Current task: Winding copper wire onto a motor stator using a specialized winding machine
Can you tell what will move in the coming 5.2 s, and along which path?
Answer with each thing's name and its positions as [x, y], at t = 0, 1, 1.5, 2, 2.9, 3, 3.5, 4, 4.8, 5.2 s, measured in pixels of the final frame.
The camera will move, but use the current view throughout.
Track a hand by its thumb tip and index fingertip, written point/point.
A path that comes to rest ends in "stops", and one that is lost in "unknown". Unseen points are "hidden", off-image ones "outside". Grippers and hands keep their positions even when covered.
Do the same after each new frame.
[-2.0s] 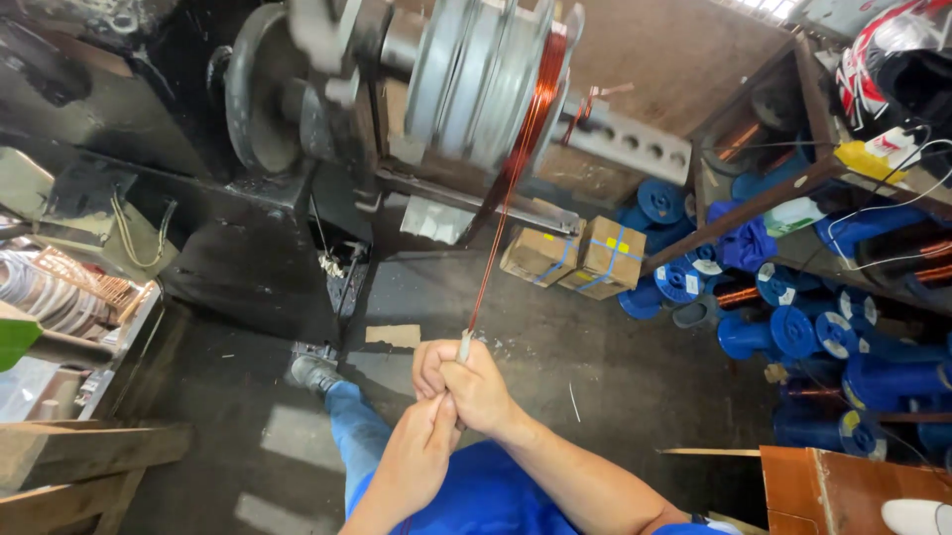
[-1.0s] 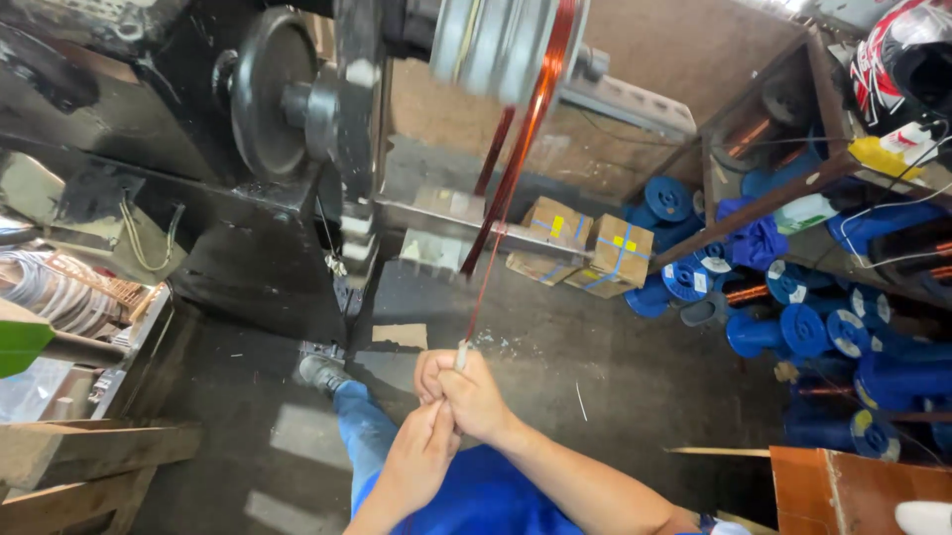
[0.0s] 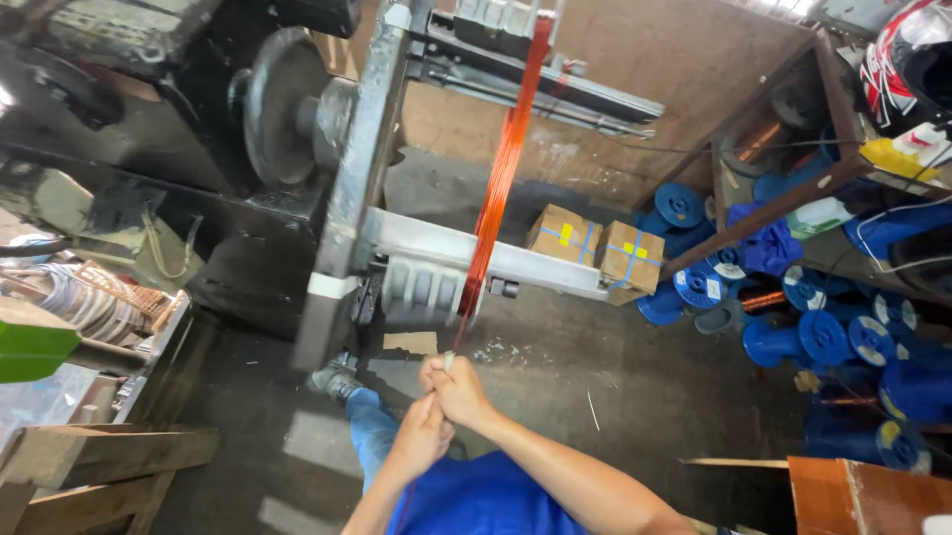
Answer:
white wire guide sleeve: [448, 366] [464, 354] [474, 335] [463, 376] stops
copper wire strands: [460, 330] [478, 302] [493, 278] [484, 313] [471, 328] [469, 342] [484, 329] [488, 317] stops
left hand: [447, 395]/[447, 418] [454, 395]/[453, 429] [461, 383]/[456, 429] [455, 418]/[449, 467] [449, 405]/[452, 428] [448, 404]/[452, 429] [457, 403]/[459, 427] [460, 404]/[458, 429] stops
right hand: [436, 379]/[433, 391] [441, 376]/[450, 388] [439, 367]/[451, 381] [425, 394]/[439, 417] [442, 386]/[439, 397] [440, 385]/[437, 397] [442, 388]/[447, 401] stops

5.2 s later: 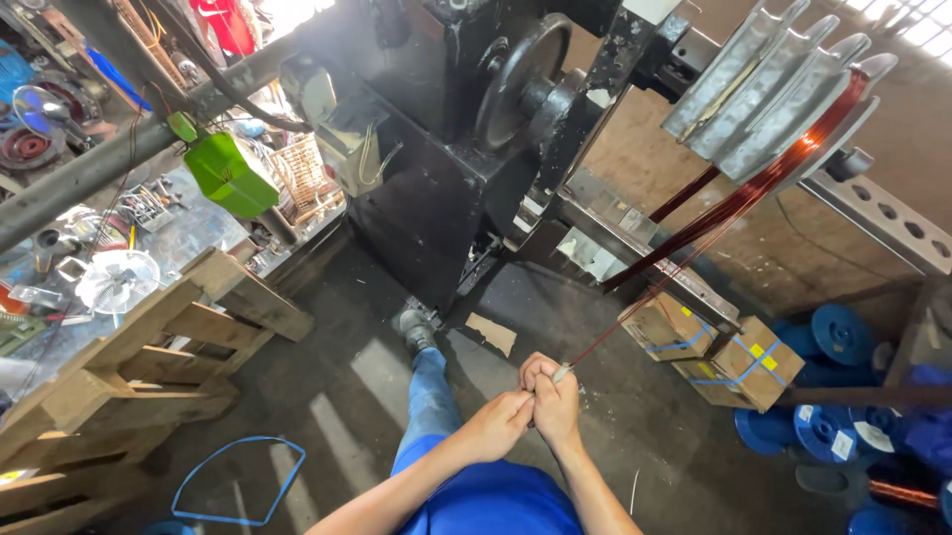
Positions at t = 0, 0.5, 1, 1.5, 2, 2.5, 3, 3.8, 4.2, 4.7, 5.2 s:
white wire guide sleeve: [559, 374] [553, 382] [545, 399] [515, 442] [465, 457] [366, 508] [368, 520] [371, 525] [388, 524] [366, 534] outside
copper wire strands: [602, 337] [598, 341] [597, 341] [604, 339] [529, 387] [449, 432] [454, 446] [470, 442] [464, 453] [441, 464] [442, 471]
left hand: [536, 401]/[524, 423] [532, 409]/[522, 434] [531, 427]/[513, 456] [507, 464]/[496, 488] outside outside outside outside outside outside outside
right hand: [532, 380]/[533, 392] [527, 389]/[528, 403] [527, 391]/[527, 374] [561, 372]/[546, 363] [519, 403]/[509, 386] [387, 445]/[378, 437] [402, 455]/[380, 453] [402, 463]/[390, 461] [408, 482]/[403, 463] [386, 493]/[378, 478] [385, 500]/[374, 486]

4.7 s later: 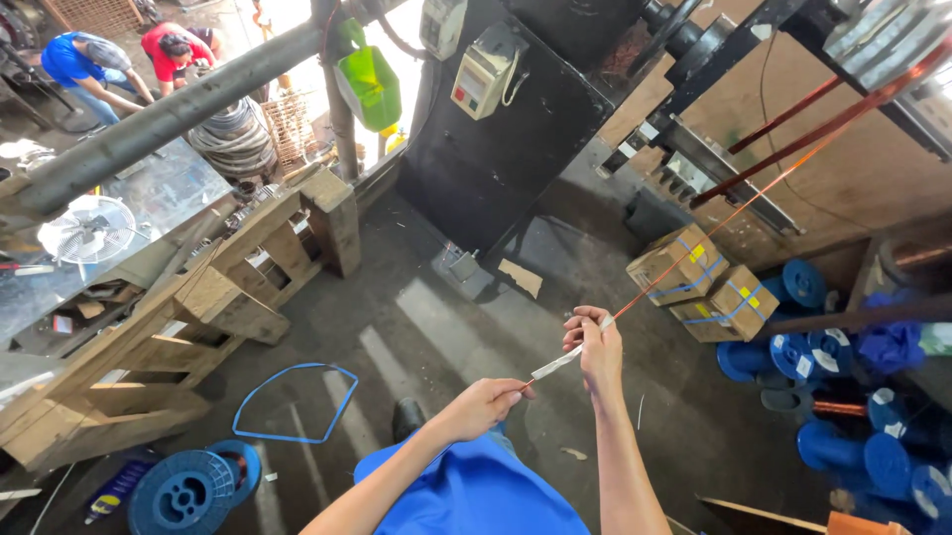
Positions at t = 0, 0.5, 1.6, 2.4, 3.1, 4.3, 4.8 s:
white wire guide sleeve: [570, 354] [572, 357] [572, 359] [574, 364] [575, 365] [600, 309] [727, 217]
copper wire strands: [643, 291] [645, 295] [649, 295] [651, 301] [654, 298] [681, 245] [660, 269]
left hand: [516, 395]/[533, 401] [519, 395]/[536, 403] [523, 395]/[538, 402] [525, 399]/[541, 406] [527, 401]/[542, 408] [518, 380]/[533, 380] [521, 378]/[526, 387]
right hand: [587, 321]/[576, 314] [592, 324]/[578, 317] [593, 325]/[579, 317] [595, 330]/[581, 322] [597, 331]/[580, 324] [625, 269]/[612, 268] [757, 175]/[743, 172]

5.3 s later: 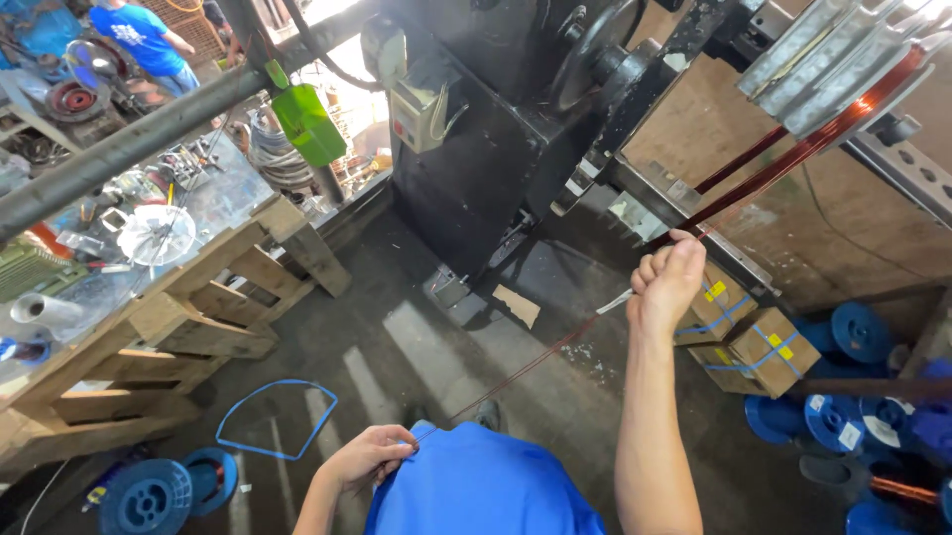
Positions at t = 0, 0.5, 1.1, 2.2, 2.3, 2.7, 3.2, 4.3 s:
white wire guide sleeve: [622, 297] [618, 319] [604, 312] [599, 324] [591, 322] [605, 302] [608, 307] [601, 309]
copper wire strands: [550, 351] [548, 368] [537, 366] [549, 362] [541, 363] stops
left hand: [413, 452]/[416, 453] [361, 438]/[354, 448] [326, 477]/[328, 485] [364, 434]/[365, 442] [354, 438]/[356, 446] [350, 427]/[354, 435] [346, 443]/[349, 452] [376, 406]/[377, 417]
right hand: [689, 240]/[671, 241] [683, 263]/[671, 254] [667, 261]/[654, 253] [659, 267]/[651, 260] [652, 268]/[642, 262] [633, 262]/[625, 263] [637, 269]/[626, 268] [629, 267]/[619, 267]

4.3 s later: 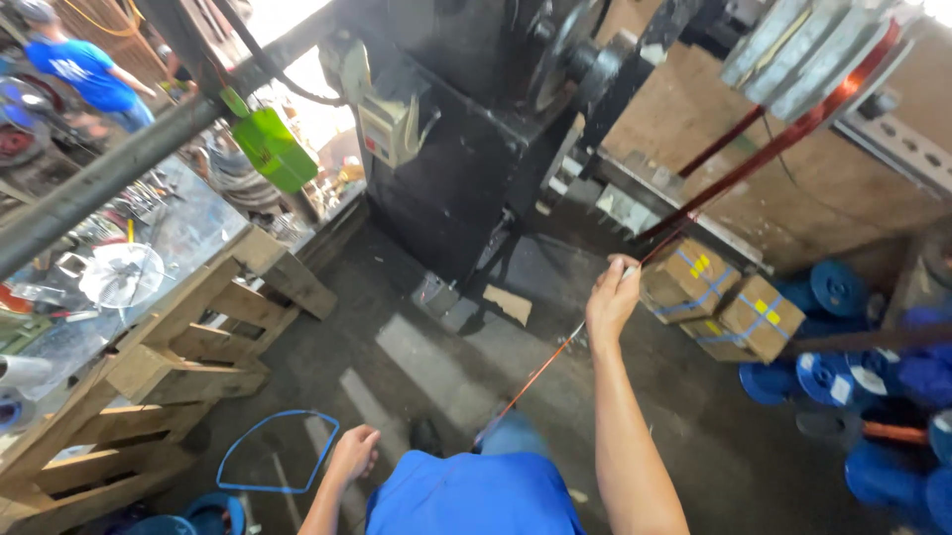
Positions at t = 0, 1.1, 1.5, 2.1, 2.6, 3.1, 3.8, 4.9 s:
white wire guide sleeve: [598, 305] [565, 331] [595, 317] [612, 298] [608, 318] [624, 308] [618, 309] [665, 273]
copper wire strands: [540, 372] [619, 268] [650, 262] [664, 246] [654, 265] [672, 267] [671, 266] [726, 218]
left hand: [380, 428]/[383, 439] [535, 370]/[544, 369] [543, 387]/[550, 389] [591, 323]/[590, 342] [584, 355]/[576, 377] [607, 342]/[589, 361] [604, 344]/[573, 364] [652, 309]/[619, 345]
right hand: [621, 260]/[611, 261] [579, 280]/[573, 270] [604, 265]/[590, 261] [616, 268]/[598, 257] [604, 292]/[594, 285] [617, 287]/[604, 287] [612, 287]/[608, 290] [648, 256]/[652, 258]

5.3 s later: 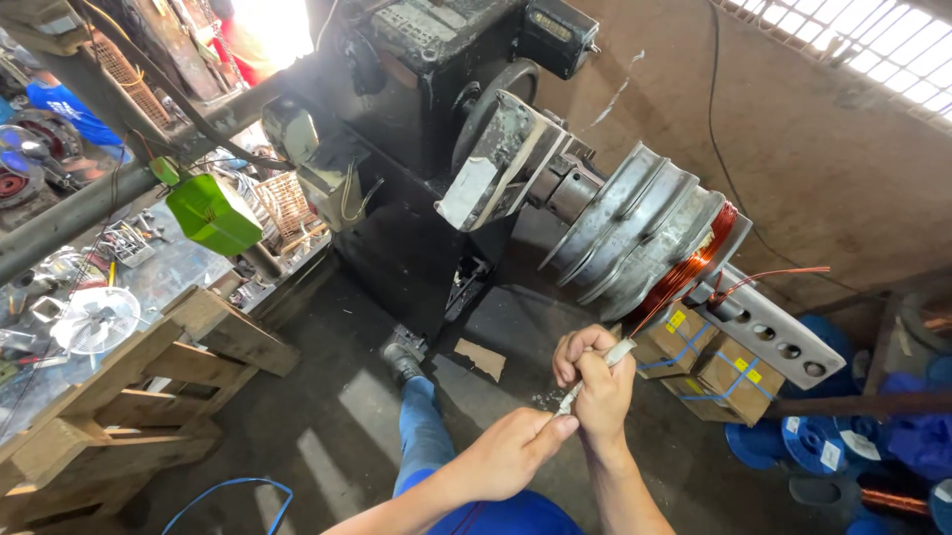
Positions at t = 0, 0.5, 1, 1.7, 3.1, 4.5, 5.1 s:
white wire guide sleeve: [591, 377] [576, 386] [622, 334] [606, 349] [532, 424] [549, 416] [538, 405]
copper wire strands: [652, 321] [635, 326] [690, 275] [668, 284] [581, 363] [599, 361] [575, 366]
left hand: [575, 419]/[535, 453] [559, 428]/[524, 469] [602, 378]/[566, 417] [592, 392]/[547, 421] [520, 460]/[487, 503] [536, 460]/[498, 506] [528, 439]/[499, 479]
right hand: [573, 357]/[574, 361] [561, 364]/[560, 370] [596, 315]/[603, 321] [585, 339]/[592, 334] [521, 405]/[515, 407] [531, 401]/[527, 404] [533, 391]/[524, 395]

